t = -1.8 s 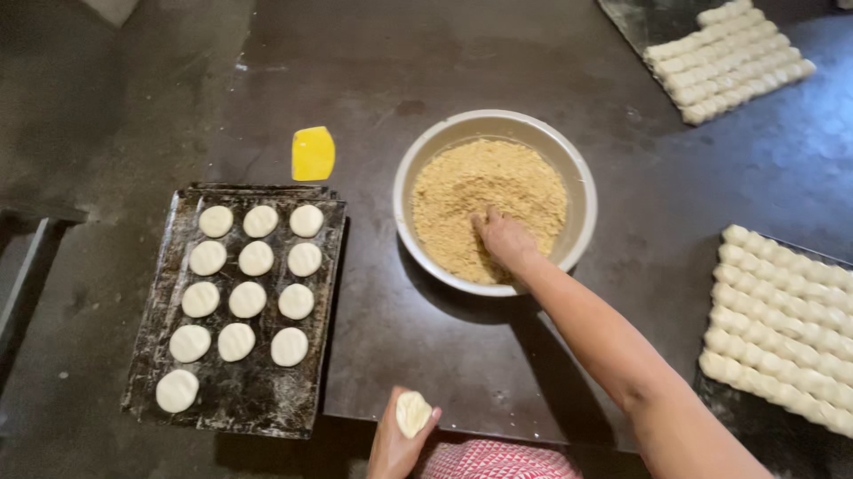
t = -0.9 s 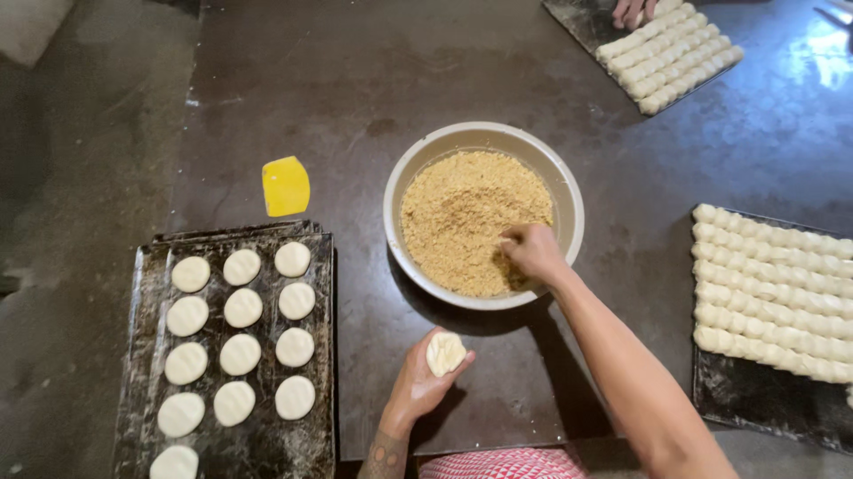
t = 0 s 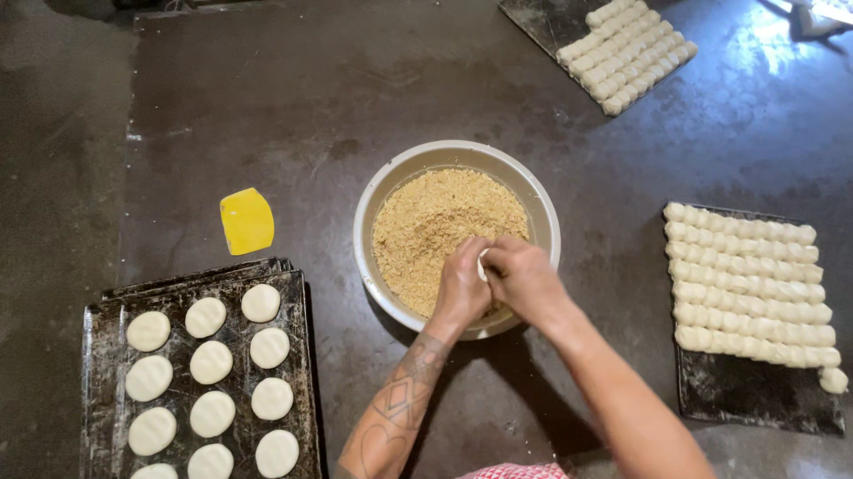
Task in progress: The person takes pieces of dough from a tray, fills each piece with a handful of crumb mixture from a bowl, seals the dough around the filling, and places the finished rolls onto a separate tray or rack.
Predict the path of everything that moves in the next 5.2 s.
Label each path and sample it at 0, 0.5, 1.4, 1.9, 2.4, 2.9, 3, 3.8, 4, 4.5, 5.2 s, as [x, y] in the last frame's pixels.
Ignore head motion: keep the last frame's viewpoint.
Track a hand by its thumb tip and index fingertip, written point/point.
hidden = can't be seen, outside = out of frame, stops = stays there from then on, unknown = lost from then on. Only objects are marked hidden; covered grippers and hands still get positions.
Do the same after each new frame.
white dough piece: [484, 265] [428, 280] [458, 300] [443, 365] [622, 402] [620, 399] [621, 391] [642, 416] [565, 466] outside outside
left hand: [493, 261]/[496, 247] [451, 284]/[434, 270] [481, 307]/[463, 279] [461, 347]/[459, 363] [637, 412]/[605, 378] [607, 399]/[610, 397] [610, 409]/[616, 399] [641, 419]/[634, 408] [569, 468]/[558, 447] outside outside
right hand: [487, 266]/[482, 262] [493, 265]/[485, 248] [483, 325]/[475, 301] [516, 346]/[522, 308] [627, 411]/[619, 393] [634, 402]/[623, 395] [633, 384]/[623, 376] [654, 357]/[639, 338] [637, 383]/[626, 367] [486, 420]/[477, 395] [551, 450]/[545, 429]

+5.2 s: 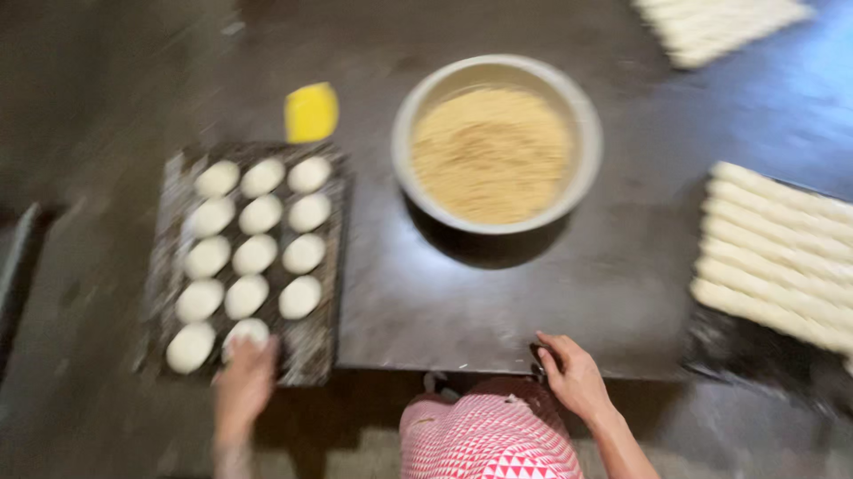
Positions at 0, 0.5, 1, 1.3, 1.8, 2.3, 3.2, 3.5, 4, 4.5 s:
white dough piece: outside outside [793, 321] [712, 299] [632, 272] [457, 306] [462, 211] [491, 160] [482, 161] [422, 180]
left hand: [270, 347]/[248, 340] [471, 326]/[470, 317] [709, 329]/[703, 312] [701, 298]/[693, 295] [586, 282]/[582, 274] [480, 307]/[465, 300] [487, 225]/[468, 209] [510, 182]/[500, 158] [495, 188]/[496, 168] [439, 182]/[441, 173]
right hand: [543, 352]/[540, 337] [832, 346]/[850, 337] [800, 329]/[793, 325] [721, 309]/[710, 297] [641, 289]/[629, 267] [509, 235]/[490, 207] [518, 156]/[515, 167] [505, 161]/[503, 146] [480, 174]/[477, 166] [507, 221]/[510, 193]

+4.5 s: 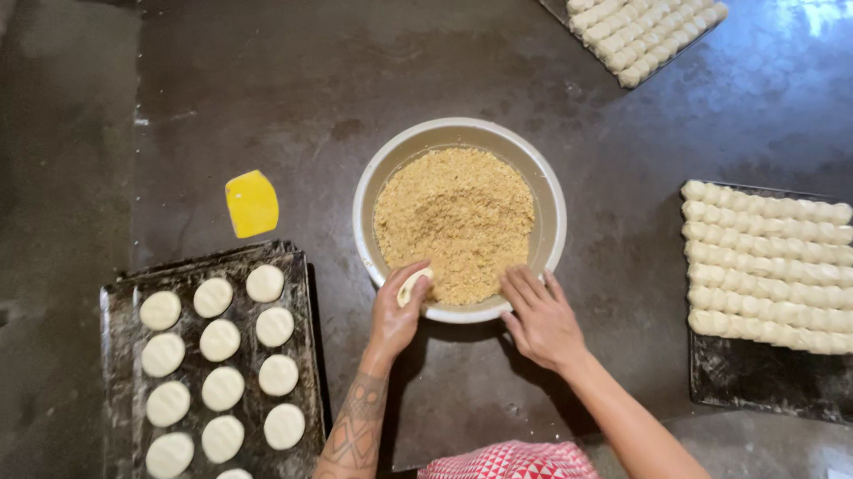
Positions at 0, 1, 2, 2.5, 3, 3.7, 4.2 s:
white dough piece: [413, 286] [413, 352] [511, 465] [628, 378] [595, 379] [616, 386] outside
left hand: [431, 282]/[431, 266] [436, 337]/[438, 344] [512, 439]/[528, 467] [630, 390]/[618, 372] [581, 381]/[584, 378] [614, 391]/[602, 378] outside/[364, 464]
right hand: [508, 309]/[507, 279] [498, 290]/[494, 270] [551, 318]/[546, 292] [633, 389]/[622, 368] [603, 382]/[597, 376] [616, 346]/[602, 324] [624, 371]/[615, 358]

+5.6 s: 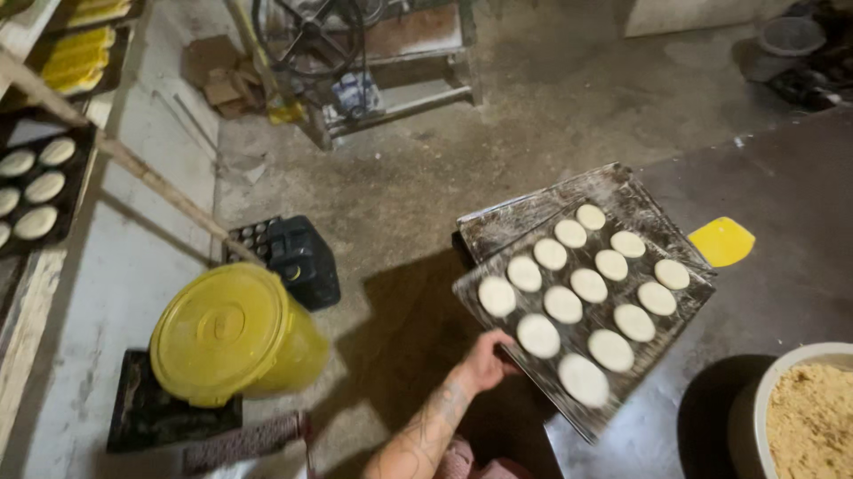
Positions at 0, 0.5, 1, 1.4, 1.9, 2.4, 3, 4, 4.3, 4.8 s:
white dough piece: [538, 335] [480, 367] [227, 403] [22, 467] outside hidden hidden hidden hidden hidden
white dough piece: [584, 381] [556, 393] [284, 328] [100, 446] [4, 436] hidden hidden hidden hidden hidden
white dough piece: outside outside outside outside outside outside outside outside outside [639, 456]
dark baking tray of round rolls: [588, 293] [501, 282] [150, 361] [28, 398] outside hidden hidden hidden hidden hidden
left hand: [511, 343]/[519, 331] [440, 391]/[450, 388] [247, 464]/[255, 458] [154, 379]/[162, 371] [119, 366]/[128, 356] [492, 462]/[463, 463] outside outside outside outside/[615, 450]

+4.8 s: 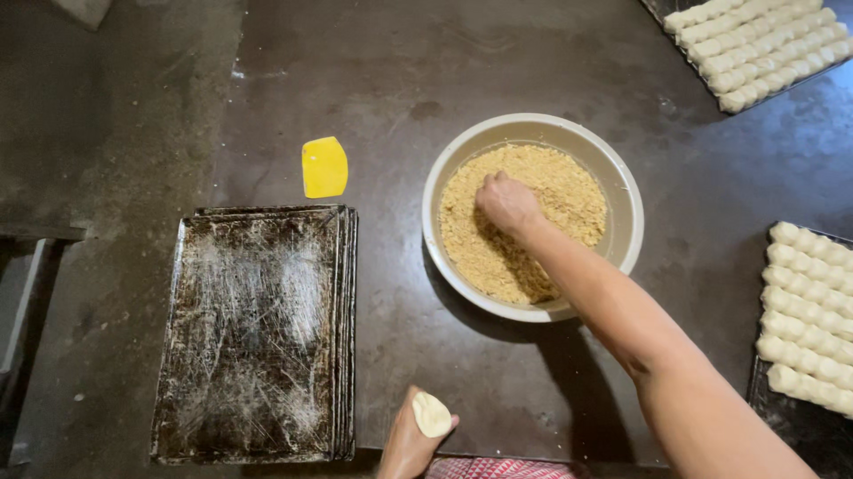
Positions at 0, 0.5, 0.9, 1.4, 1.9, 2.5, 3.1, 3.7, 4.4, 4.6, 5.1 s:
white dough piece: [431, 414] [482, 322] [543, 255] [535, 263] [449, 297] [601, 446] [683, 432] [684, 434] outside outside [309, 331]
left hand: [457, 416]/[432, 405] [510, 334]/[494, 317] [556, 267]/[544, 250] [550, 286]/[547, 260] [465, 287]/[474, 279] [634, 468]/[633, 430] [692, 446]/[674, 410] [669, 446]/[676, 437] outside/[693, 476] outside/[583, 478] [306, 339]/[294, 324]
right hand: [496, 200]/[496, 197] [548, 237]/[544, 236] [544, 267]/[541, 258] [547, 267]/[545, 261] [594, 334]/[596, 310] [611, 443]/[612, 439] [691, 449]/[685, 425] [704, 405]/[693, 392] [612, 345]/[603, 319] [587, 376]/[583, 368] [565, 344]/[574, 312]

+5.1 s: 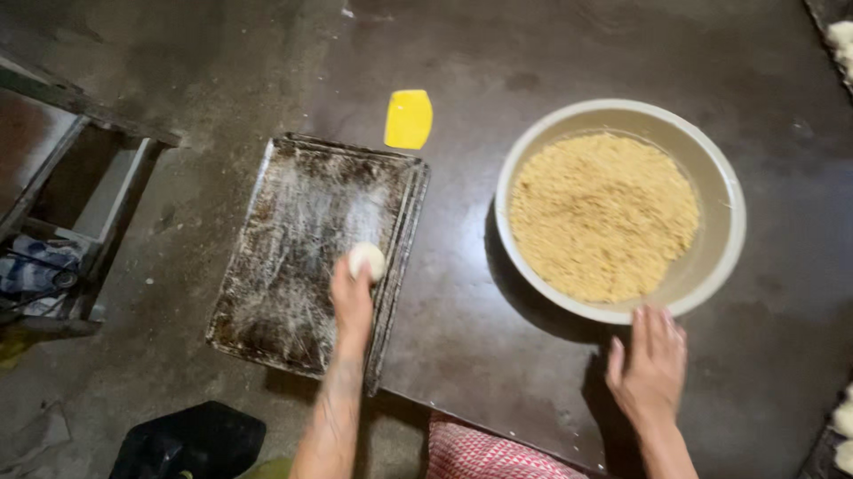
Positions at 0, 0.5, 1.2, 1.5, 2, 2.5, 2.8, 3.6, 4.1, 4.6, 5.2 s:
white dough piece: [367, 262] [282, 168] [293, 169] stops
white dough piece: [848, 457] [848, 457] [848, 457] [848, 457] [724, 444] [704, 410] [590, 344] [493, 340] [623, 250] [623, 240] [561, 253]
left hand: [364, 267]/[356, 252] [322, 174]/[285, 157] [351, 202]/[353, 204] [559, 351]/[562, 352] [775, 471]/[775, 463] [716, 428]/[708, 421] [649, 381]/[637, 364] [532, 344]/[514, 322] [651, 252]/[647, 229] [645, 247]/[655, 228] [599, 242]/[596, 245]
right hand: [620, 338]/[640, 308] [655, 389]/[662, 372] outside outside outside outside/[783, 444] [665, 406]/[655, 364] [635, 201]/[636, 199] [645, 244]/[645, 238] [651, 248]/[641, 227] [662, 257]/[658, 246]

